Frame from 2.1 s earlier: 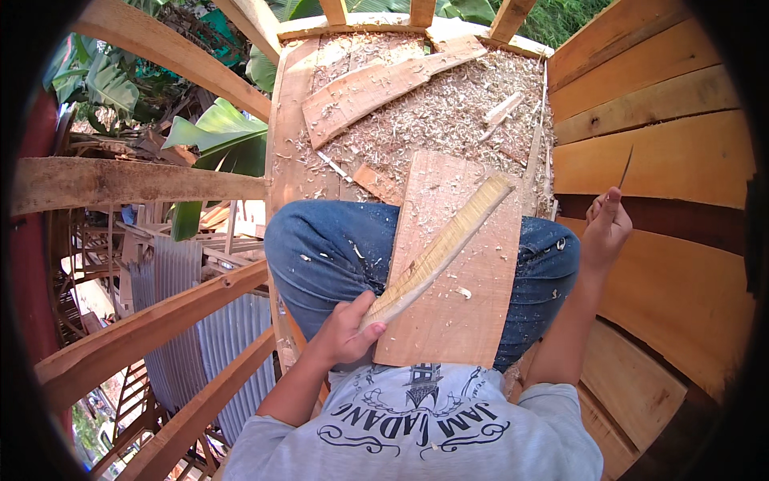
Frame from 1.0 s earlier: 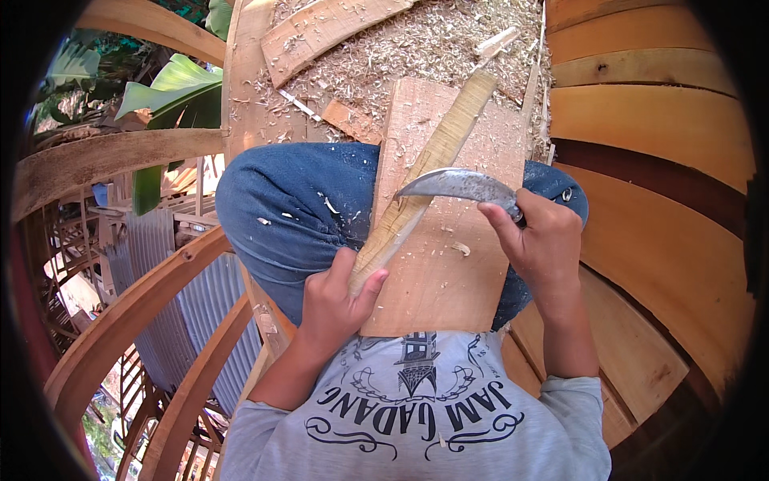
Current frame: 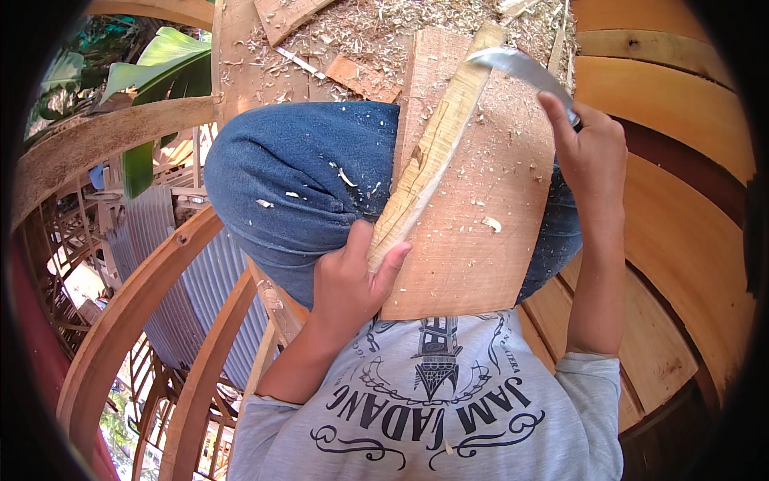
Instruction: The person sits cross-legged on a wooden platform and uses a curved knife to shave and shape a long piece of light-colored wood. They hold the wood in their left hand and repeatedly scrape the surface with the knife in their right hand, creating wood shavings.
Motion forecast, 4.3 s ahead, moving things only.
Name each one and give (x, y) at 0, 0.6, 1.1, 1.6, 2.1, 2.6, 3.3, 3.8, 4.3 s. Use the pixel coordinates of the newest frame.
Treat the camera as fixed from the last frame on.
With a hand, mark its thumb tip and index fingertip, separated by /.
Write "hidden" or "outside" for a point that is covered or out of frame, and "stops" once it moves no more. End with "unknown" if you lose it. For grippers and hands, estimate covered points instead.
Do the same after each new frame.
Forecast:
long light-colored wooden stick: (433, 156) (435, 150) (442, 149) (441, 146) (404, 136) (390, 165) (442, 174) (465, 160) (487, 168)
curved knife: (532, 73) (506, 78) (559, 87) (576, 63) (548, 41) (567, 88) (638, 133) (490, 209) (471, 257)
left hand: (407, 249)/(375, 248) (407, 245)/(377, 244) (410, 250)/(377, 248) (406, 250)/(378, 247) (408, 258)/(383, 217) (395, 255)/(383, 231) (425, 323)/(412, 275) (455, 312)/(431, 252) (451, 311)/(436, 269)
right hand: (538, 104)/(569, 138) (513, 102)/(559, 134) (564, 110)/(585, 146) (584, 78)/(591, 117) (537, 67)/(539, 75) (551, 126)/(560, 137) (625, 171)/(612, 191) (497, 225)/(549, 219) (484, 277)/(538, 252)

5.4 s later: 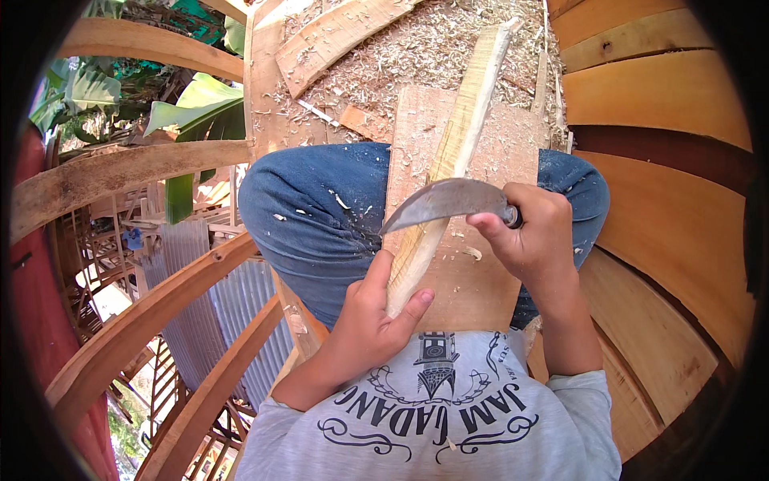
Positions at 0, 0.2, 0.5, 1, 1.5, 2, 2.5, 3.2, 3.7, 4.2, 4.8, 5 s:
long light-colored wooden stick: (447, 174) (448, 169) (450, 164) (451, 171) (445, 174) (453, 176) (446, 179) (449, 183) (453, 189) (445, 190) (454, 187) (453, 193)
curved knife: (459, 198) (472, 188) (473, 177) (473, 181) (463, 195) (466, 216) (465, 230) (472, 215) (446, 278) (462, 244) (481, 200) (479, 216)
left hand: (430, 292)/(415, 255) (429, 294)/(412, 254) (432, 290)/(410, 261) (430, 295)/(413, 259) (429, 299)/(417, 270) (428, 309)/(415, 288) (429, 305)/(414, 288) (423, 311)/(418, 282) (423, 315)/(423, 278) (421, 316)/(418, 278) (425, 312)/(419, 286) (427, 316)/(417, 296)
right hand: (453, 235)/(513, 226) (463, 224)/(517, 218) (473, 208)/(516, 207) (470, 218)/(502, 217) (488, 228)/(503, 230) (512, 279)/(494, 262) (501, 292)/(494, 268) (509, 275)/(498, 255) (500, 300)/(492, 283) (511, 281)/(495, 269) (519, 264)/(506, 249) (517, 276)/(508, 262)

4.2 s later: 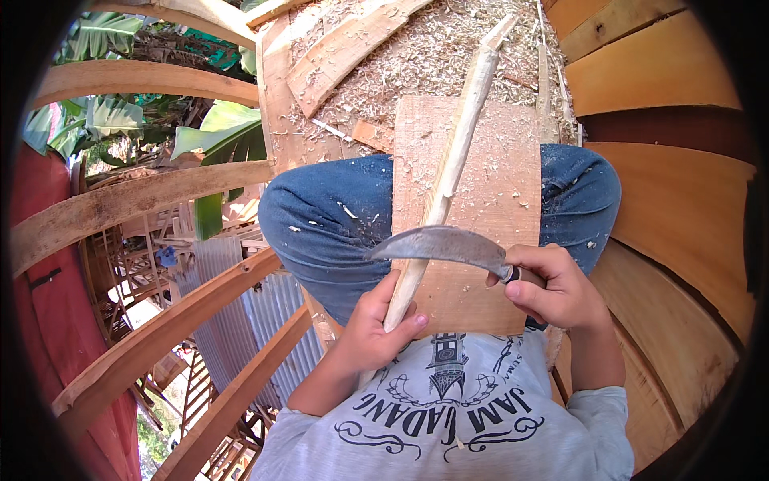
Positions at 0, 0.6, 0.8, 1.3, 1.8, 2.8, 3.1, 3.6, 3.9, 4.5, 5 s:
long light-colored wooden stick: (443, 195) (452, 191) (452, 197) (448, 189) (454, 196) (459, 195) (461, 197) (462, 200) (459, 197) stops
curved knife: (459, 245) (476, 201) (474, 216) (473, 209) (480, 210) (486, 199) (454, 263) (469, 245) (489, 190) (493, 182) (459, 258)
left hand: (425, 316)/(423, 280) (430, 313)/(425, 289) (431, 316)/(423, 298) (430, 310)/(426, 267) (432, 313)/(425, 290) (434, 314)/(424, 295) (435, 313)/(429, 281) (435, 318)/(430, 280) (434, 317)/(425, 296) (432, 317)/(429, 283) (433, 321)/(427, 293)
right hand: (509, 280)/(495, 268) (517, 261)/(506, 248) (516, 274)/(507, 260) (504, 274)/(505, 246) (514, 269)/(507, 258) (513, 256)/(515, 240) (498, 289)/(495, 267) (508, 289)/(500, 272) (516, 254)/(511, 241) (524, 258)/(515, 243) (502, 295)/(498, 271)

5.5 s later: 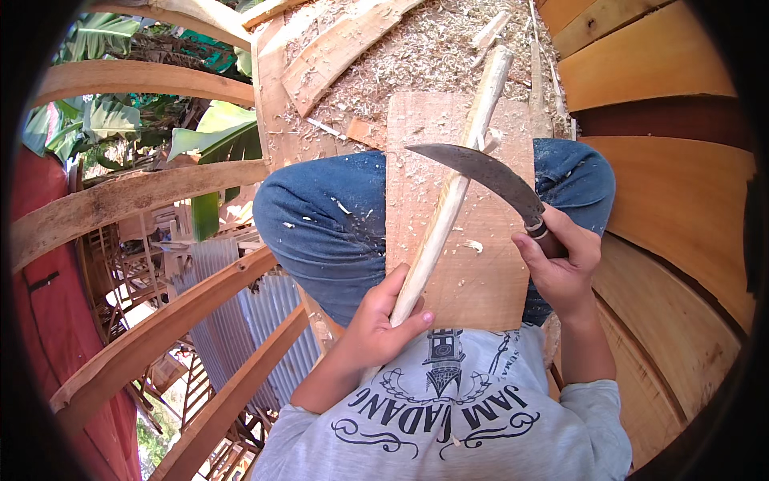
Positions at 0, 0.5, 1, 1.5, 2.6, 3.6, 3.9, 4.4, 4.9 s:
long light-colored wooden stick: (454, 190) (471, 197) (419, 181) (454, 184) (457, 180) (487, 203) (437, 175) (506, 209) (439, 182)
curved knife: (495, 177) (593, 122) (476, 202) (467, 206) (537, 183) (568, 106) (499, 213) (595, 83) (460, 199)
left hand: (433, 313)/(426, 293) (433, 320)/(426, 300) (411, 295)/(412, 267) (424, 313)/(431, 284) (439, 299)/(421, 270) (450, 312)/(430, 289) (428, 285)/(416, 257) (443, 320)/(430, 295) (447, 312)/(429, 263)
right hand: (517, 237)/(524, 215) (581, 188)/(563, 194) (504, 252)/(509, 236) (478, 218)/(521, 215) (536, 198)/(565, 214) (563, 131)/(581, 163) (507, 222)/(542, 227) (594, 110)/(592, 152) (452, 216)/(515, 193)

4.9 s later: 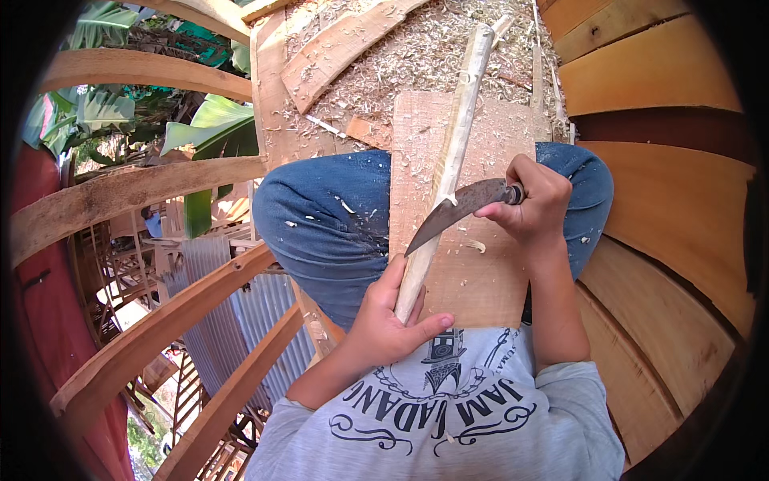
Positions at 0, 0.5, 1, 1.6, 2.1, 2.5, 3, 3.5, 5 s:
long light-colored wooden stick: (446, 183) (424, 173) (452, 178) (459, 185) (417, 169) (464, 169) (450, 162) (479, 160) (396, 152)
curved knife: (466, 201) (448, 184) (433, 178) (517, 138) (441, 220) (522, 148) (460, 208) (434, 269) (536, 162)
left hand: (453, 314)/(434, 264) (443, 292)/(421, 238) (447, 309)/(430, 259) (441, 316)/(437, 283) (414, 284)/(410, 273) (438, 291)/(431, 278) (434, 286)/(421, 256) (445, 286)/(432, 258) (417, 266)/(414, 263)
right hand: (459, 217)/(520, 195) (446, 199)/(501, 192) (477, 178)/(499, 197) (464, 197)/(449, 212) (454, 240)/(474, 236) (513, 186)/(553, 198) (458, 243)/(516, 231) (464, 242)/(519, 226) (541, 186)/(544, 208)

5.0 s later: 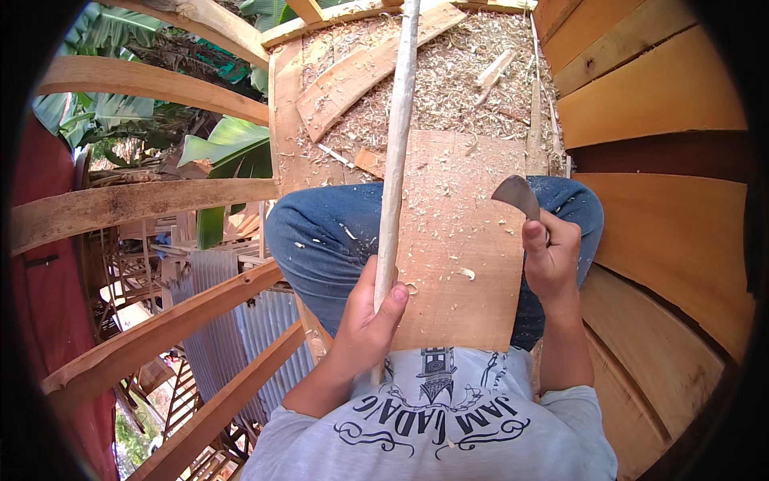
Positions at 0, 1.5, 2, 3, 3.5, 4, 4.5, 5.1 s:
long light-colored wooden stick: (393, 186) (439, 188) (483, 194) (456, 194) (453, 190) (442, 174) (438, 177) (448, 180)
curved knife: (521, 196) (575, 155) (607, 146) (435, 277) (460, 203) (439, 234) (433, 257) (508, 106)
left hand: (407, 288)/(406, 286) (427, 317)/(416, 303) (438, 330)/(429, 318) (427, 319)/(425, 307) (426, 308)/(422, 298) (419, 306)/(418, 290) (423, 314)/(406, 294) (426, 320)/(410, 299)
right hand: (523, 218)/(530, 238) (566, 182)/(574, 211) (585, 169)/(585, 203) (445, 282)/(490, 263) (461, 242)/(496, 237) (452, 254)/(490, 248) (458, 243)/(502, 239) (475, 195)/(497, 203)

